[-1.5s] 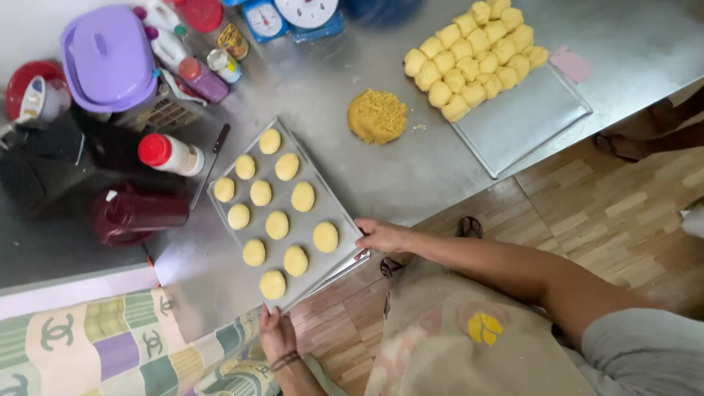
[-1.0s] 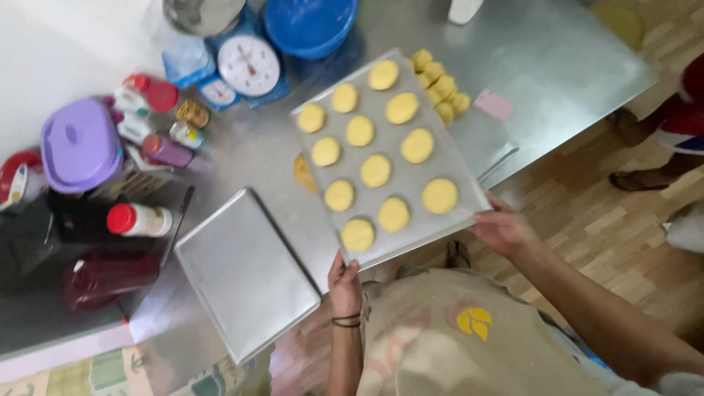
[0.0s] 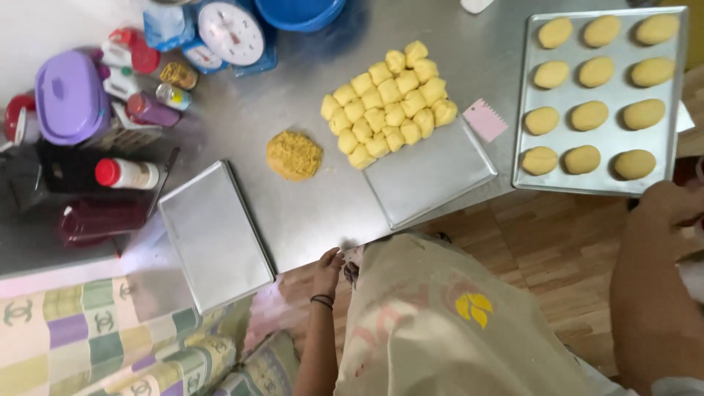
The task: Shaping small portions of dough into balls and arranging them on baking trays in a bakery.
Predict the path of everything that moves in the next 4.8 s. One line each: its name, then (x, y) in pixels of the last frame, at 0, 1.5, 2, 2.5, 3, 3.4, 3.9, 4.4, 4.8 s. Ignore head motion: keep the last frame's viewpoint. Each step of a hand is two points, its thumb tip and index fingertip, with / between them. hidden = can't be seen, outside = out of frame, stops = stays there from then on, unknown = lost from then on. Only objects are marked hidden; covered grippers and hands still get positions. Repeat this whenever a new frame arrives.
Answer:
yellow dough piece: (443, 111) (294, 228) (260, 263) (260, 260) (253, 253) (270, 219) (275, 234) (268, 229) (281, 210)
lump of crumbly yellow filling: hidden hidden hidden hidden (311, 128) (253, 210) (239, 250) (231, 247) hidden
left hand: (340, 255)/(340, 249) (261, 219)/(270, 214) (250, 256)/(255, 252) (253, 254)/(248, 246) (247, 249)/(246, 242) (242, 216)/(248, 209) (230, 243)/(239, 227) (231, 252)/(236, 223) (252, 217)/(250, 208)
right hand: (702, 181)/outside (283, 223)/(279, 198) (290, 144)/(298, 134) (298, 133)/(299, 130) (315, 134)/(308, 126) (258, 214)/(251, 198) (246, 237)/(242, 226) (239, 257)/(225, 239) (253, 232)/(257, 230)

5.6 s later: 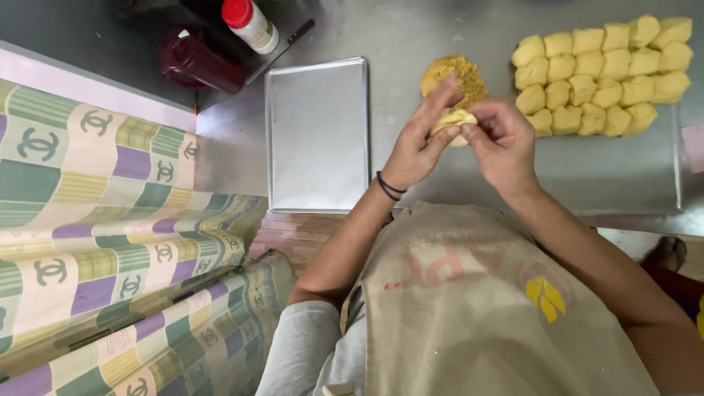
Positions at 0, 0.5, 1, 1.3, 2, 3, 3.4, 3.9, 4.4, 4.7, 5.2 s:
yellow dough piece: (455, 125) (462, 131) (461, 173) (465, 182) (382, 100) (344, 75) stops
yellow dough piece: (640, 117) (640, 117) (640, 117) (640, 117) (640, 117) (640, 117) (663, 110) (416, 132) (361, 172) (362, 165) (387, 177)
left hand: (459, 123)/(458, 80) (456, 123)/(479, 104) (430, 162)/(419, 151) (386, 202)/(383, 195) (341, 181)/(343, 173) (379, 144)/(353, 120) (424, 157)/(423, 138) (417, 116)/(419, 114) (363, 162)/(362, 156) (359, 157)/(360, 149) (389, 172)/(381, 163)
right hand: (463, 123)/(470, 107) (452, 120)/(479, 82) (458, 166)/(459, 168) (470, 134)/(473, 128) (364, 96)/(362, 85) (626, 151)/(642, 142) (661, 100)/(691, 103) (476, 116)/(477, 95) (474, 103)/(484, 88) (478, 100)/(481, 91) (474, 110)/(483, 85)

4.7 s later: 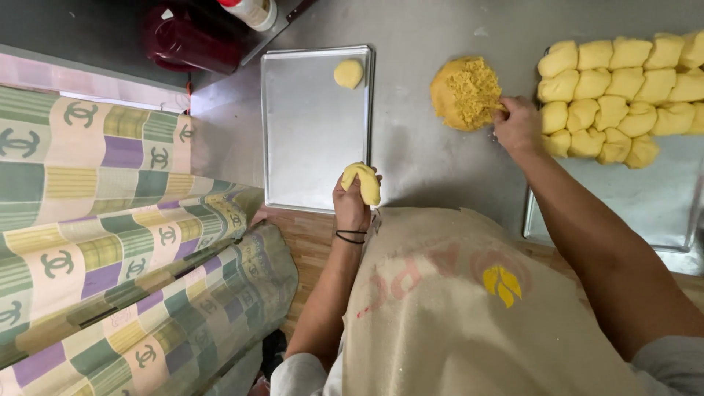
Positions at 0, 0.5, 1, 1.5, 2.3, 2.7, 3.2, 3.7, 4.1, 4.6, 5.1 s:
yellow dough piece: (362, 181) (385, 194) (383, 166) (399, 153) (450, 161) (464, 150) (465, 143) (442, 144) (446, 149) (450, 166) (313, 69)
lump of crumbly yellow filling: hidden (496, 111) (483, 132) (400, 158) (438, 165) (465, 170) hidden hidden hidden hidden hidden
left hand: (359, 174)/(360, 165) (389, 191)/(382, 179) (378, 160)/(377, 156) (395, 146)/(402, 137) (446, 182)/(446, 144) (451, 173)/(463, 141) (463, 188)/(469, 146) (427, 188)/(436, 158) (426, 161)/(439, 151) (436, 180)/(431, 142) (391, 208)/(390, 191)
right hand: (494, 110)/(499, 101) (488, 125)/(502, 97) (483, 142)/(486, 122) (400, 169)/(394, 150) (452, 173)/(456, 158) (472, 169)/(495, 138) (464, 174)/(488, 150) (433, 175)/(432, 170) (424, 202)/(428, 176) (435, 211)/(440, 182) (486, 160)/(485, 161)

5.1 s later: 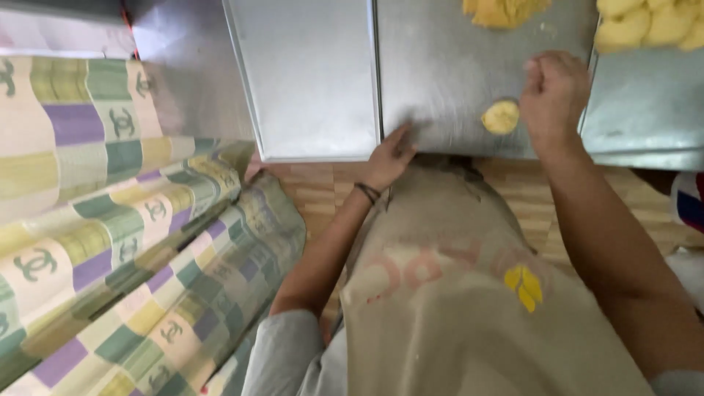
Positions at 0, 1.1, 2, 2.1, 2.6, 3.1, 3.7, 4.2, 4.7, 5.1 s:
yellow dough piece: hidden hidden outside outside (614, 67) (448, 88) (404, 132) (406, 132) (418, 74) (441, 100)
lump of crumbly yellow filling: hidden hidden hidden hidden hidden hidden hidden outside (462, 51) (447, 103)
left hand: (417, 145)/(410, 124) (308, 98)/(297, 77) (383, 79)/(370, 52) (444, 121)/(447, 91) (599, 92)/(577, 24) (450, 113)/(445, 67) (395, 127)/(392, 117) (406, 125)/(398, 115) (408, 58)/(413, 53) (445, 86)/(452, 64)
right hand: (535, 65)/(533, 66) (309, 28)/(290, 20) outside outside (624, 66)/(635, 39) (491, 48)/(496, 17) outside outside (473, 61)/(471, 30) (452, 89)/(460, 68)

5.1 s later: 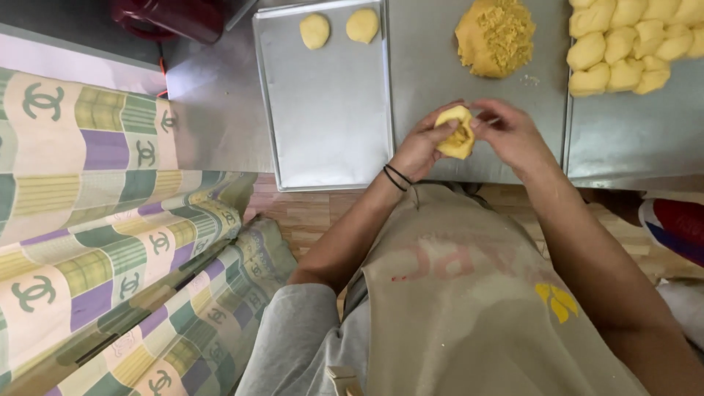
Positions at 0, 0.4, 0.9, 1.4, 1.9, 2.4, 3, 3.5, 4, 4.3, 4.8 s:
yellow dough piece: (454, 131) (488, 141) (550, 140) (572, 139) (562, 132) (551, 127) (478, 135) (467, 140) (342, 75) (267, 37) (270, 35)
lump of crumbly yellow filling: (459, 134) (491, 144) hidden hidden hidden hidden hidden hidden hidden hidden hidden
left hand: (458, 119)/(461, 103) (483, 140)/(493, 112) (554, 156)/(555, 119) (583, 134)/(595, 114) (578, 129)/(590, 109) (574, 125)/(574, 65) (413, 172)/(399, 158) (320, 155)/(313, 143) (304, 117)/(296, 104) (305, 59)/(269, 38) (330, 94)/(323, 79)
right hand: (465, 121)/(470, 105) (504, 125)/(510, 116) (570, 138)/(573, 126) (586, 133)/(594, 121) (582, 124)/(590, 104) (564, 117)/(563, 110) (482, 107)/(487, 118) (469, 143)/(480, 139) (278, 56)/(268, 31) (390, 157)/(384, 157) (651, 93)/(658, 94)

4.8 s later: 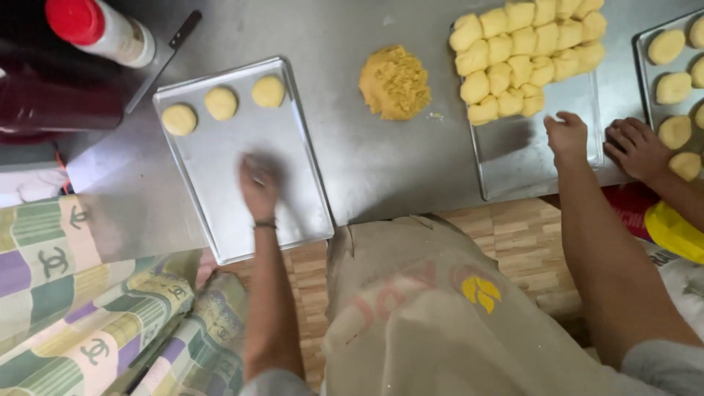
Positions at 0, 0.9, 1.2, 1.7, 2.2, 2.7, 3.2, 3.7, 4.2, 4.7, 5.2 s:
yellow dough piece: (531, 101) (444, 147) (399, 162) (358, 235) (352, 253) (332, 200) (368, 152) (383, 197) (433, 202) (470, 194) (463, 192)
lump of crumbly yellow filling: hidden hidden hidden hidden hidden (413, 99) (402, 149) (389, 210) hidden hidden hidden
left hand: (258, 168)/(247, 154) (473, 149)/(466, 142) (412, 173)/(413, 154) (363, 232)/(365, 228) (349, 242)/(349, 245) (323, 199)/(325, 192) (369, 150)/(368, 138) (385, 199)/(383, 175) (437, 207)/(420, 178) (478, 186)/(484, 176) (475, 190)/(477, 176)
right hand: (548, 115)/(553, 113) (449, 151)/(451, 129) (403, 162)/(414, 133) (394, 62)/(402, 34) (404, 58)/(400, 49) (418, 103)/(412, 90) (370, 179)/(366, 173) (396, 204)/(394, 195) (464, 222)/(461, 213) (494, 240)/(508, 204) (486, 220)/(492, 195)

